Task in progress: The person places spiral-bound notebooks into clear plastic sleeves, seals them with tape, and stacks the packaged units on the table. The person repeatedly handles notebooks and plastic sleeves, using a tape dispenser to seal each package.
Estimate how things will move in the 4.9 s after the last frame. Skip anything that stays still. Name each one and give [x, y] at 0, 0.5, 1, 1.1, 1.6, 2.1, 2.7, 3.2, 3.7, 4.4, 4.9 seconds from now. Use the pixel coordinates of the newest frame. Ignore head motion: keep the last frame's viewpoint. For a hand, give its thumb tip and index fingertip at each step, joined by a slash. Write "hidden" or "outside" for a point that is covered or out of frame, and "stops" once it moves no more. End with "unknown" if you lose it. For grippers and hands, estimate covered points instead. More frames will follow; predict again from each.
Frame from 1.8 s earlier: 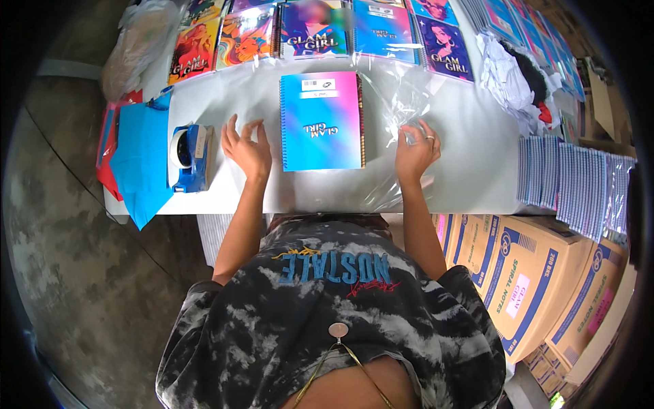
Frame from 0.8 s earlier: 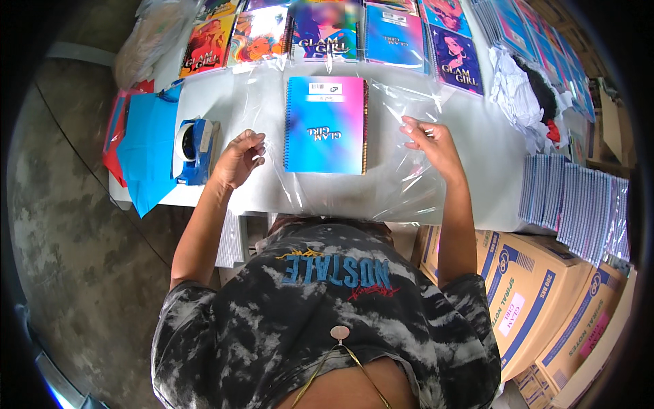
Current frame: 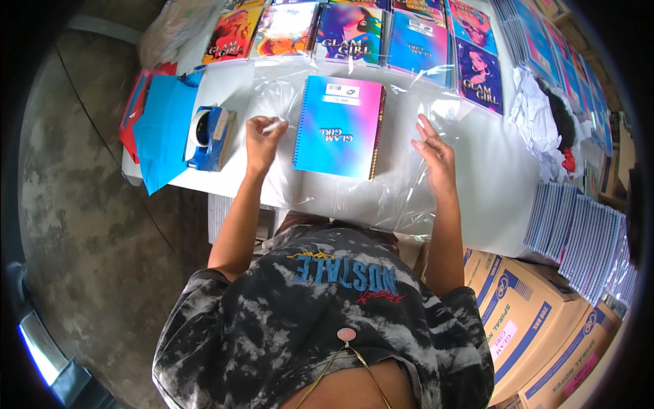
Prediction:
stack of spiral notebooks with blue-pink cover: [338, 127] [338, 127] [338, 127] [338, 127] [338, 127] [338, 127] [338, 127] [338, 127] [338, 127] [346, 128] [333, 102]
clear plastic wrapping sheet: [393, 158] [393, 157] [363, 152] [364, 150] [362, 138] [356, 149] [354, 156] [345, 150] [352, 146] [347, 141] [341, 114]
blue tape dispenser: [209, 138] [209, 138] [209, 138] [209, 138] [209, 138] [209, 138] [209, 138] [211, 128] [215, 121] stops
left hand: [283, 123]/[270, 119] [284, 126]/[278, 136] [354, 149]/[359, 117] [338, 133]/[357, 106] [322, 18]/[314, 19] [344, 134]/[341, 98] [355, 223]/[363, 221] [221, 149]/[199, 146] [213, 160]/[220, 163] [303, 102]/[289, 98] [302, 98]/[297, 70]
right hand: [418, 143]/[417, 150] [412, 142]/[413, 149] [347, 139]/[349, 142] [339, 139]/[348, 143] [340, 139]/[350, 144] [341, 140]/[344, 139] [352, 152]/[348, 152] [339, 147]/[337, 105] [347, 150]/[344, 102] [362, 112]/[413, 86] [365, 110]/[390, 78]

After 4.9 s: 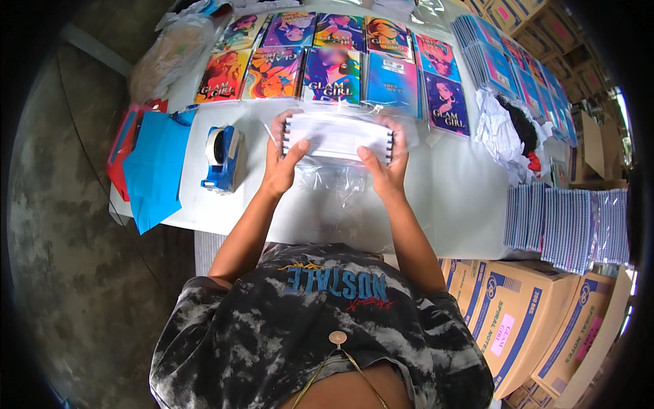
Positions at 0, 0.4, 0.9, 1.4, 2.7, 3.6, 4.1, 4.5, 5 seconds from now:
stack of spiral notebooks with blue-pink cover: [338, 141] [339, 138] [341, 135] [338, 139] [334, 140] [309, 134] [329, 143] [329, 138] [331, 131]
clear plastic wrapping sheet: [338, 151] [339, 148] [343, 140] [337, 144] [333, 146] [309, 134] [328, 133] [329, 133] [332, 120]
left hand: [304, 139]/[296, 113] [296, 128]/[285, 97] [332, 153]/[331, 134] [343, 104]/[341, 87] [285, 144]/[303, 160] [289, 157]/[287, 134] [227, 33]/[225, 30] [288, 142]/[283, 125] [332, 155]/[327, 112]
right hand: [360, 147]/[378, 118] [378, 125]/[390, 103] [371, 125]/[391, 111] [343, 154]/[336, 134] [346, 153]/[344, 159] [363, 157]/[381, 114] [466, 69]/[449, 62] [352, 126]/[379, 105] [333, 156]/[337, 126]

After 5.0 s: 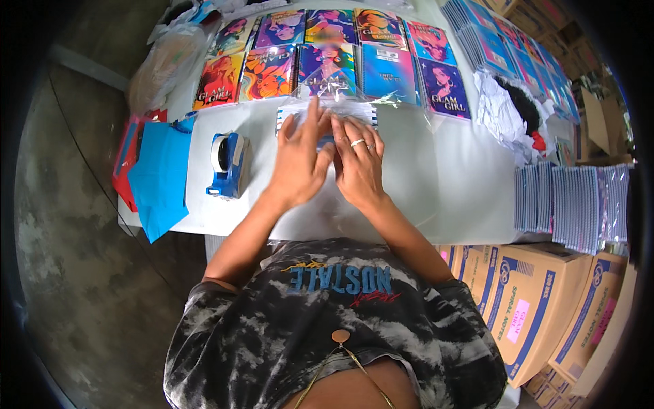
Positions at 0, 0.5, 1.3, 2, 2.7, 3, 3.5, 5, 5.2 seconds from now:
stack of spiral notebooks with blue-pink cover: [328, 123] [324, 126] [322, 130] [318, 131] [317, 127] [502, 166] [613, 222] hidden hidden
clear plastic wrapping sheet: [328, 112] [324, 114] [328, 128] [327, 129] [313, 128] [460, 149] [607, 213] hidden hidden
left hand: [331, 147]/[323, 105] [316, 58]/[316, 44] [213, 174]/[219, 181] [236, 151]/[252, 164] [309, 168]/[280, 146] [386, 144]/[400, 102] [591, 193]/[606, 183] [278, 154]/[260, 134] [307, 95]/[294, 84]
right hand: [334, 148]/[334, 118] [328, 145]/[325, 124] [341, 142]/[343, 149] [344, 143]/[345, 152] [331, 132]/[323, 97] [487, 196]/[520, 148] [595, 261]/[610, 251] [419, 176]/[430, 165] [445, 114]/[450, 107]

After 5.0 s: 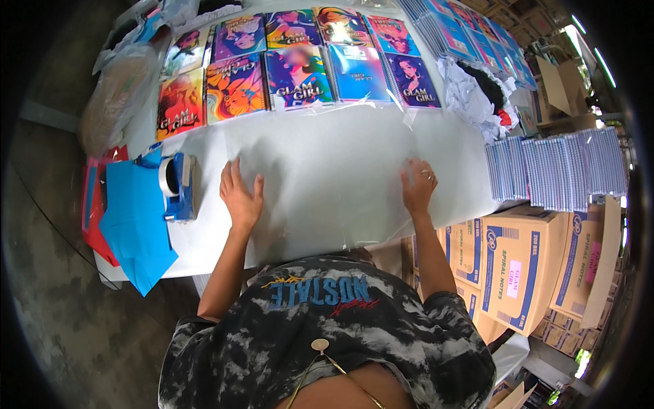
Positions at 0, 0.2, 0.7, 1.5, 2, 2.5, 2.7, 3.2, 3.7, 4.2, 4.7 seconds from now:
dark purple Glam Girl notebook: [413, 81] [416, 81] [412, 68] [352, 173] [352, 173] [352, 173] [352, 173] hidden hidden hidden hidden
navy and rainbow Glam Girl notebook: [298, 77] [301, 74] [294, 60] [314, 178] [314, 178] [314, 178] [314, 178] hidden hidden hidden hidden
Glam Girl notebook with green-purple front and blue back: [359, 73] [359, 73] [359, 73] [359, 73] [357, 72] [358, 58] [326, 143] [345, 158] stops
orange and pink Glam Girl notebook: [236, 89] [236, 89] [236, 89] [236, 89] [232, 86] [232, 85] [234, 65] [306, 183] [306, 183] hidden hidden
red and yellow Glam Girl notebook: [180, 104] [180, 104] [180, 104] [180, 104] [180, 104] [180, 104] [180, 104] [180, 104] [178, 105] [287, 169] [312, 190]
left hand: [261, 173]/[238, 155] [281, 105]/[265, 95] [278, 55]/[261, 55] [242, 100]/[212, 97] [266, 90]/[236, 80] [256, 98]/[235, 87] [234, 69]/[229, 73] [252, 147]/[261, 131] [169, 104]/[148, 109] [310, 171]/[316, 158] [192, 56]/[165, 55]
right hand: [402, 170]/[410, 157] [418, 106]/[422, 98] [408, 78]/[413, 78] [353, 84]/[365, 71] [333, 82]/[364, 65] [389, 86]/[382, 74] [353, 158]/[350, 150] [354, 175]/[360, 156] [342, 182]/[359, 151] [349, 103]/[356, 89] [266, 35]/[281, 25]

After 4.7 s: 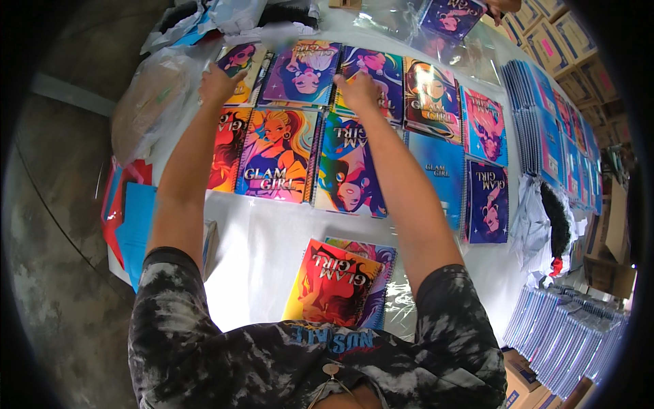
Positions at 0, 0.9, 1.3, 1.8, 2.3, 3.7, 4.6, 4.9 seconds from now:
cream and yellow Glam Girl notebook: [238, 72] [288, 177] [350, 246] hidden hidden hidden hidden hidden
purple and yellow Glam Girl notebook: [370, 82] [493, 151] [325, 280] [321, 280] hidden hidden hidden hidden
lilac Glam Girl notebook: [300, 73] [300, 73] [300, 73] [303, 74] [313, 280] [313, 245] hidden hidden
orange and brown Glam Girl notebook: [432, 97] [432, 97] [432, 97] [435, 100] [474, 138] [365, 253] hidden hidden
stack of spiral notebooks with blue-pink cover: hidden hidden hidden hidden hidden [328, 310] [357, 360] [356, 345]
left hand: [245, 77]/[214, 66] [255, 221]/[257, 216] [272, 240]/[262, 244] [334, 87]/[316, 74] [282, 258]/[295, 244] [313, 287]/[295, 251] [336, 365]/[329, 309] [327, 353]/[324, 297]
right hand: [337, 81]/[359, 69] [504, 185]/[510, 165] [374, 292]/[357, 289] [410, 107]/[426, 99] [497, 184]/[496, 169] [368, 299]/[386, 277] [367, 366]/[420, 328] [363, 363]/[401, 318]

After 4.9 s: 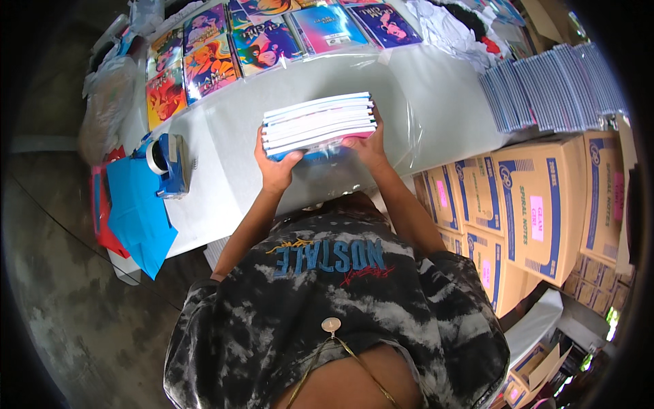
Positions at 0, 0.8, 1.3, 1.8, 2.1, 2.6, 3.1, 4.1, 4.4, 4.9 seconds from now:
stack of spiral notebooks with blue-pink cover: [319, 126] [306, 107] [303, 115] stops
clear plastic wrapping sheet: [342, 169] [342, 169] [342, 169] [363, 121] [366, 122] [369, 125] [375, 123] [321, 112] [316, 109] [313, 127]
left hand: [300, 153]/[276, 118] [302, 131]/[287, 135] [293, 127]/[288, 145] [244, 147]/[227, 146] [245, 137]/[236, 140] [243, 150]/[239, 146] [242, 145]/[246, 147] [302, 91]/[276, 72] [257, 84]/[236, 71] [303, 128]/[282, 106]
right hand: [341, 144]/[352, 101] [324, 116]/[339, 121] [318, 112]/[338, 135] [383, 116]/[390, 106] [393, 95]/[402, 92] [392, 97]/[391, 95] [385, 95]/[387, 98] [298, 133]/[304, 132] [299, 131]/[305, 131] [305, 134]/[312, 137]

